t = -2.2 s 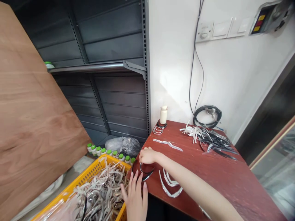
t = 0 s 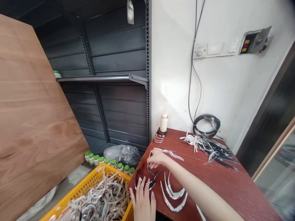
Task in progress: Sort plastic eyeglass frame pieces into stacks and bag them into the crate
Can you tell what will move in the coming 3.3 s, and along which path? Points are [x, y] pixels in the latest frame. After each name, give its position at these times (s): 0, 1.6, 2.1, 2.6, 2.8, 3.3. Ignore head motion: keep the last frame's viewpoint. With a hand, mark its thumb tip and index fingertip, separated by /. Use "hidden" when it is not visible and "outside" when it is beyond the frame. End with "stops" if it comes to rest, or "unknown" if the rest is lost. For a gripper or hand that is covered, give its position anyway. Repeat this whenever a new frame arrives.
white curved eyeglass frame piece: hidden hidden [209, 140] [196, 157] [182, 156] [171, 186]
right hand: [146, 164]/[148, 161] [202, 141]/[199, 138] [208, 138]/[206, 137] [203, 150]/[195, 148] [186, 160]/[180, 156] [175, 193]/[171, 183]

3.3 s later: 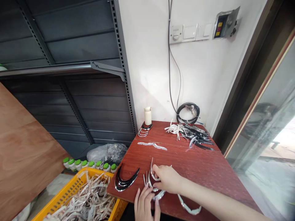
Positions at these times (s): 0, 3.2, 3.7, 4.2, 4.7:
white curved eyeglass frame piece: hidden [175, 128] [178, 119] [177, 124] [163, 153]
right hand: [157, 185]/[153, 176] [176, 128]/[173, 129] [176, 116]/[176, 117] [180, 121]/[182, 116] [168, 141]/[168, 138]

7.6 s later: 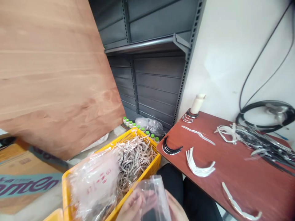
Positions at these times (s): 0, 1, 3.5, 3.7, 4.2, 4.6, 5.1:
stack of white eyeglass frame pieces: [199, 171] [199, 171] [191, 167] [191, 168] [192, 169] [192, 171] [168, 216]
clear plastic bag: [151, 198] [164, 194] hidden hidden hidden hidden [159, 185]
right hand: [167, 192]/[156, 188] [173, 207]/outside [195, 161]/[195, 164] [195, 162]/[194, 165] [194, 166]/[197, 159] [194, 172]/[194, 170] [177, 219]/outside

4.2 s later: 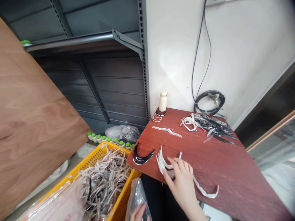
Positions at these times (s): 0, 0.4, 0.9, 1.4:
stack of white eyeglass frame pieces: [166, 170] [166, 173] outside outside
right hand: [165, 169]/[167, 161] [166, 177]/[165, 174] outside outside

